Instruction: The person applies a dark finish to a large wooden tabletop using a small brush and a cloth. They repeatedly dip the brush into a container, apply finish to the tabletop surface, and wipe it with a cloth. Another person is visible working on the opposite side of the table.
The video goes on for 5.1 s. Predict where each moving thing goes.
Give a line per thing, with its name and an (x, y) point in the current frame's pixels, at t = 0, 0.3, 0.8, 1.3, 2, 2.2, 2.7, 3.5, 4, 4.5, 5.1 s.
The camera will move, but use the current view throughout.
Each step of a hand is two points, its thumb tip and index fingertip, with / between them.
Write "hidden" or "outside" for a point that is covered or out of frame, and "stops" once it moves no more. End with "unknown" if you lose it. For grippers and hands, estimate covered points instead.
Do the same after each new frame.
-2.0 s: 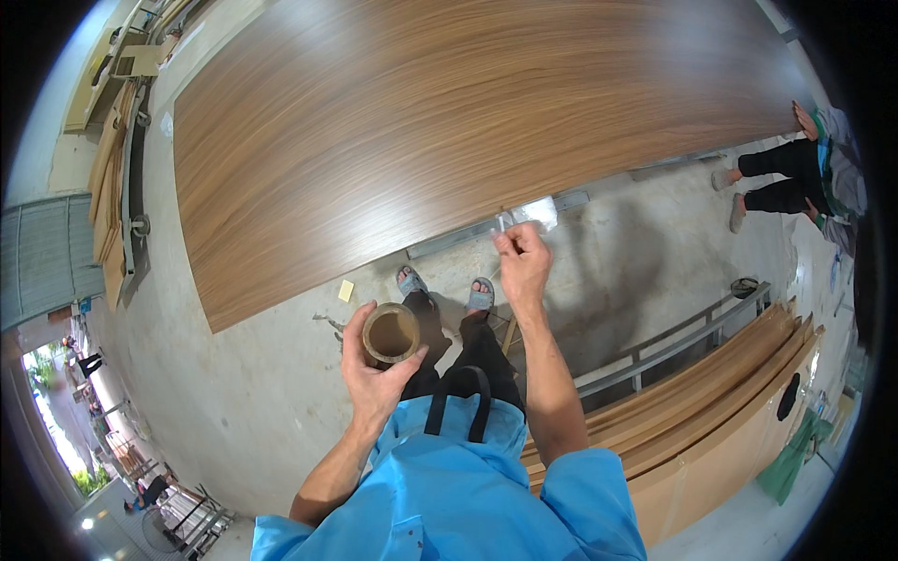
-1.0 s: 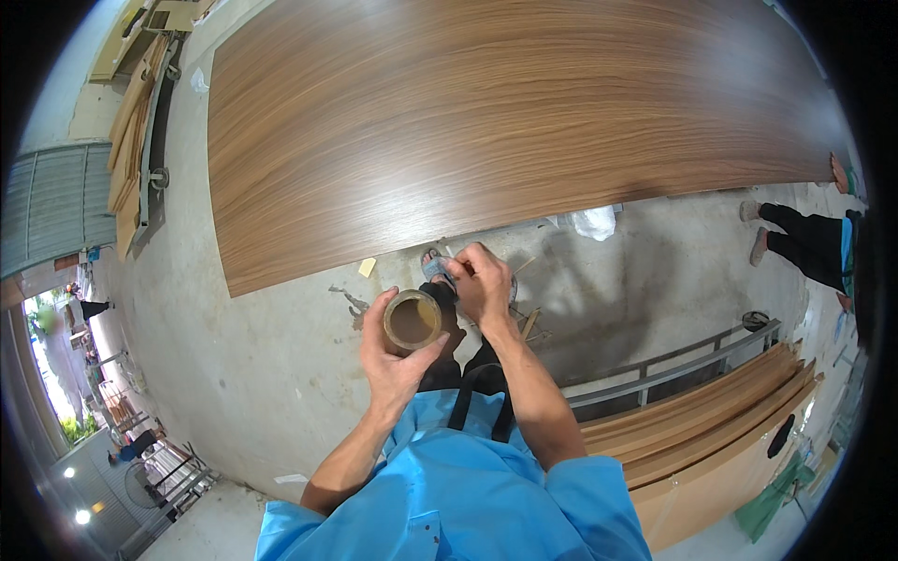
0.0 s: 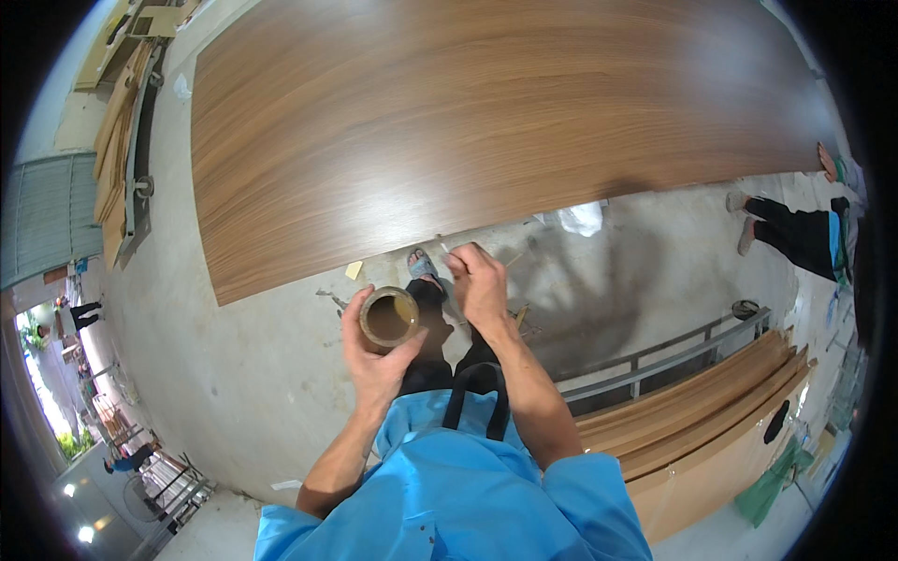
small glass jar of dark finish: (389, 318) (396, 319) (415, 324) (431, 321) (452, 309) (453, 309) (417, 330) (333, 348) (345, 330) (356, 301) (567, 302)
small thin brush: (445, 248) (525, 236) (461, 332) hidden hidden hidden hidden (322, 221) (659, 152) (470, 186) (590, 276)
black wiping cloth: hidden hidden hidden (444, 355) (471, 354) (472, 349) (620, 197) (353, 201) (626, 175) (526, 188) (571, 336)
left hand: (422, 331)/(367, 287) (427, 333)/(374, 288) (446, 339)/(390, 292) (466, 348)/(412, 272) (480, 337)/(443, 268) (481, 341)/(444, 269) (452, 352)/(401, 290) (369, 358)/(309, 321) (382, 344)/(318, 300) (392, 316)/(329, 258) (578, 336)/(575, 254)
right hand: (451, 254)/(457, 254) (521, 242)/(523, 243) (474, 318)/(474, 290) (414, 294)/(404, 294) (468, 292)/(442, 290) (470, 285)/(445, 283) (646, 180)/(635, 168) (343, 234)/(344, 228) (662, 161)/(661, 164) (476, 198)/(478, 192) (586, 281)/(567, 276)

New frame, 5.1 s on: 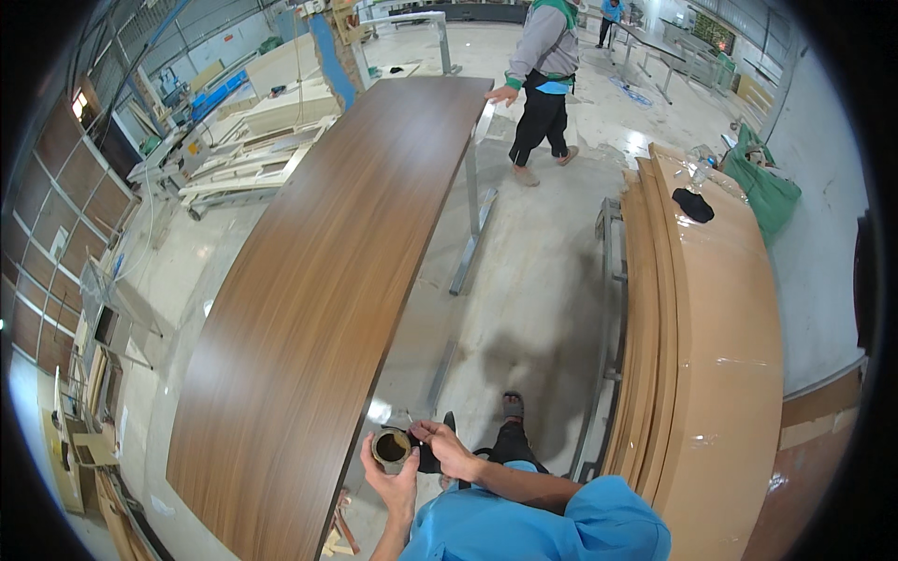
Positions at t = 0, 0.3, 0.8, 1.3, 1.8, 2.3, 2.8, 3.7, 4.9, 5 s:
small glass jar of dark finish: (391, 449) (446, 364) (519, 237) (530, 180) (545, 176) (565, 177) (570, 174) (572, 179) stops
small thin brush: (413, 422) (461, 359) (548, 261) (562, 190) (564, 177) (579, 207) (606, 257) stops
black wiping cloth: (429, 452) (482, 401) (547, 261) (553, 187) (570, 185) (587, 186) (588, 187) (597, 192) (593, 203) (592, 204)
left hand: (415, 452)/(372, 433) (470, 363)/(428, 351) (538, 237)/(503, 227) (546, 182)/(516, 172) (559, 175)/(532, 174) (575, 178)/(554, 174) (584, 171)/(543, 169) (584, 180)/(560, 176) (580, 184)/(554, 180) (579, 185)/(552, 180)
right hand: (413, 426)/(405, 434) (465, 366)/(457, 369) (543, 252)/(540, 257) (562, 188)/(557, 193) (564, 175)/(558, 182) (579, 207)/(574, 209) (604, 257)/(601, 258) (607, 259)/(607, 257) (605, 259)/(602, 260) (608, 252)/(605, 253)

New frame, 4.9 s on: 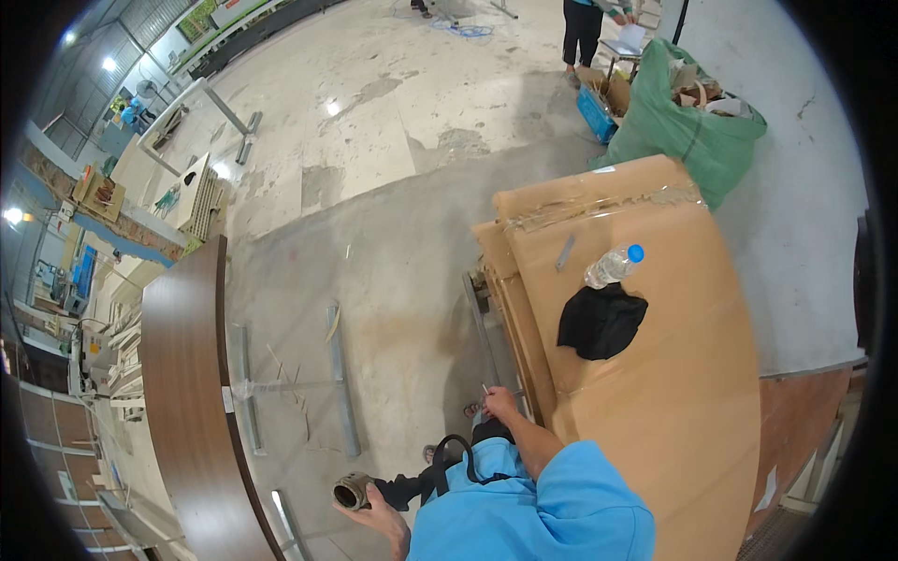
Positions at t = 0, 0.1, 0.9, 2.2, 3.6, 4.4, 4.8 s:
small glass jar of dark finish: (354, 492) (355, 487) (369, 489) (366, 470) outside outside outside
small thin brush: (487, 394) (489, 387) (492, 384) (494, 373) (411, 403) (413, 539) outside
black wiping cloth: (401, 489) (401, 486) (407, 477) (416, 462) outside outside outside
left hand: (367, 488)/(334, 491) (369, 482)/(333, 486) (387, 481)/(357, 485) (385, 463)/(352, 460) outside outside outside
right hand: (485, 400)/(483, 399) (486, 392)/(483, 392) (488, 386)/(485, 389) (493, 376)/(490, 378) (411, 411)/(412, 409) (420, 543)/(420, 541) outside

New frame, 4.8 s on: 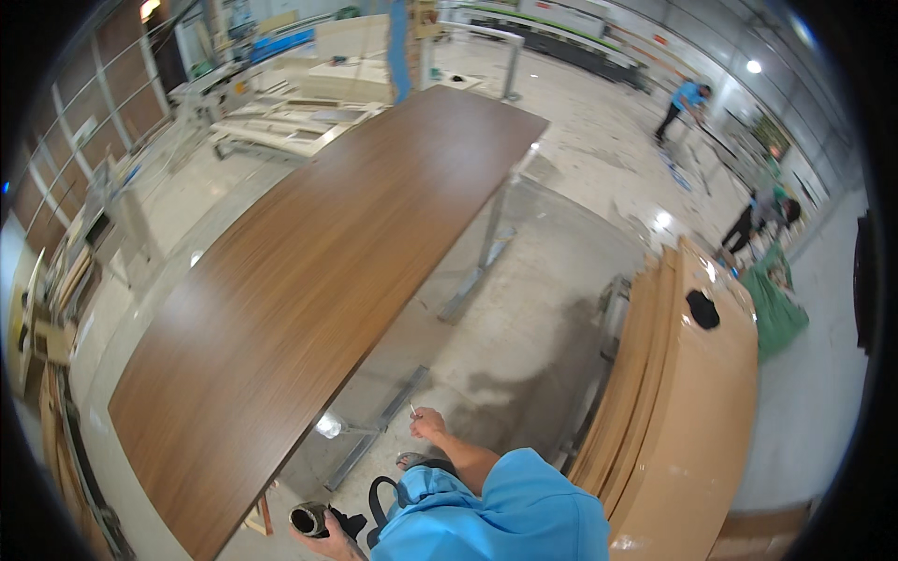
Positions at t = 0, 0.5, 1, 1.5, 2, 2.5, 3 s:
small glass jar of dark finish: (310, 520) (289, 559) outside outside outside outside outside
small thin brush: (413, 414) (451, 495) (325, 560) outside outside (252, 558) (247, 555)
black wiping cloth: (348, 527) (329, 557) outside outside outside outside outside
left hand: (327, 513)/(298, 511) outside/(274, 547) outside outside outside outside outside
right hand: (413, 420)/(412, 419) (448, 500)/(445, 493) outside/(326, 559) outside outside outside/(253, 559) (251, 560)/(249, 557)

